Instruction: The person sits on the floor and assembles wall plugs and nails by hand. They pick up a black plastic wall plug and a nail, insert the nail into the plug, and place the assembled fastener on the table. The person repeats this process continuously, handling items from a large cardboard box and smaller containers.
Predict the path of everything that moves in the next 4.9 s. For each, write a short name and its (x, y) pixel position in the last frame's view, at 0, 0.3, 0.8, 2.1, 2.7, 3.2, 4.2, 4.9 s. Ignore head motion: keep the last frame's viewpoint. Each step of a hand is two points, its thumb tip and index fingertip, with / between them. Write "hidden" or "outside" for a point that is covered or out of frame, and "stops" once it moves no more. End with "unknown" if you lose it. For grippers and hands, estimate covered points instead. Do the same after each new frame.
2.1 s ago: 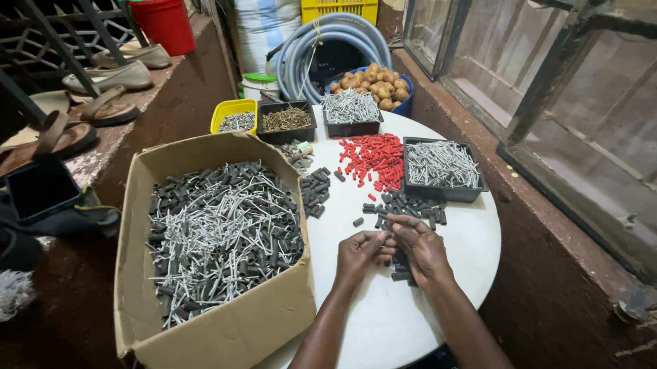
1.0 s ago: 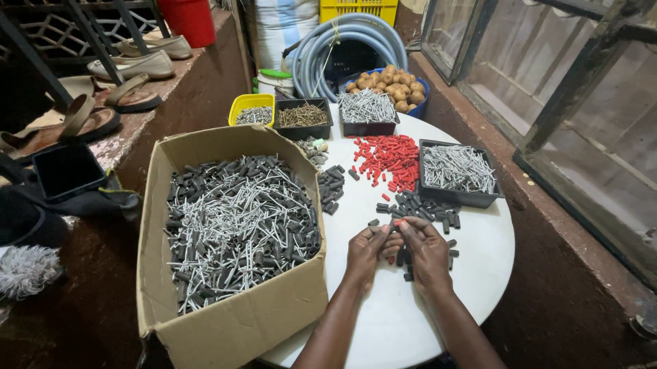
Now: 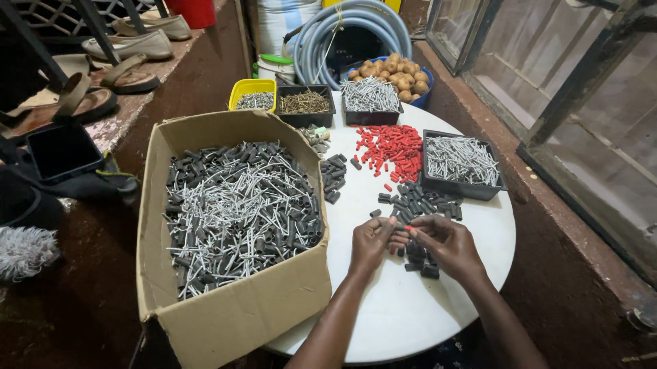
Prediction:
black plastic wall plug: (399, 229) (396, 229) (400, 223) (338, 175) hidden hidden hidden hidden
left hand: (388, 218)/(395, 225) (391, 219)/(395, 227) (399, 220)/(403, 228) (383, 226)/(388, 218) (389, 221)/(391, 215) (389, 222)/(392, 215) (387, 229)/(390, 217) (427, 223)/(422, 217)
right hand: (412, 234)/(411, 221) (406, 238)/(406, 230) (403, 221)/(404, 211) (340, 177)/(346, 166) (381, 150)/(376, 143) (403, 160)/(399, 159) (455, 217)/(458, 202) (470, 219)/(468, 209)

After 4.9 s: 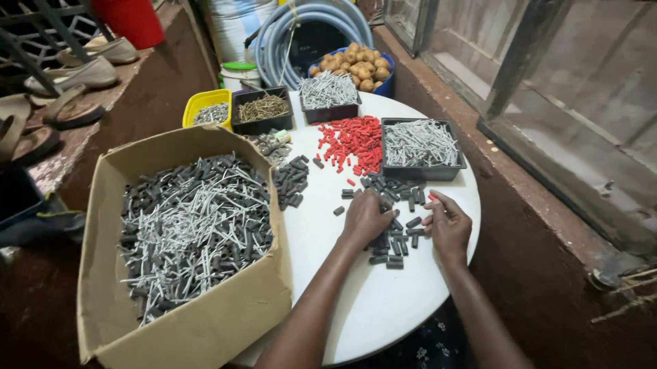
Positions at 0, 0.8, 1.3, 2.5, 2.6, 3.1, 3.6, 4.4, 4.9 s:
small red plastic insert: (433, 197) (432, 195) (430, 199) (428, 199) (427, 200) (427, 198) (369, 208) (363, 214) (365, 216)
black plastic wall plug: hidden hidden hidden hidden hidden (375, 194) (358, 210) stops
left hand: (395, 212)/(390, 207) (396, 200)/(395, 196) (351, 199)/(350, 195) (396, 211)/(391, 205) (392, 203)/(389, 199) (382, 197)/(377, 185) (352, 207)/(353, 209) (347, 204)/(349, 208) (352, 205)/(353, 209)
right hand: (434, 203)/(432, 192) (436, 203)/(438, 195) (434, 205)/(430, 195) (431, 204)/(429, 198) (432, 204)/(432, 198) (430, 202)/(429, 197) (369, 214)/(371, 203) (367, 217)/(366, 208) (368, 218)/(367, 212)

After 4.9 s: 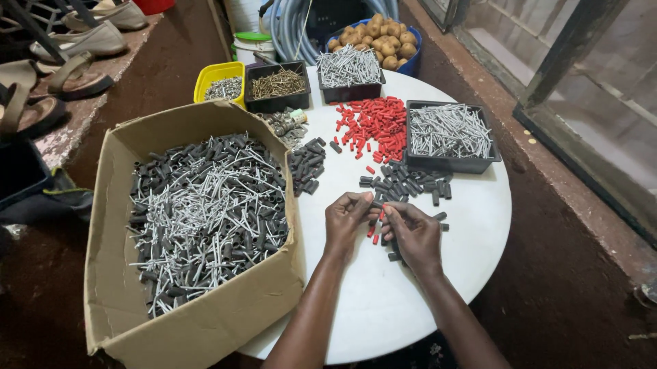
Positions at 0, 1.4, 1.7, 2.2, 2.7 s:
black plastic wall plug: (376, 204) (383, 208) (384, 207) (346, 193) (353, 210)
left hand: (371, 195)/(371, 199) (387, 207)/(389, 210) (388, 205)/(390, 208) (341, 188)/(346, 180) (314, 181)/(344, 173)
right hand: (387, 210)/(386, 203) (376, 221)/(382, 195) (377, 222)/(381, 195) (348, 194)/(347, 186) (356, 218)/(357, 210)

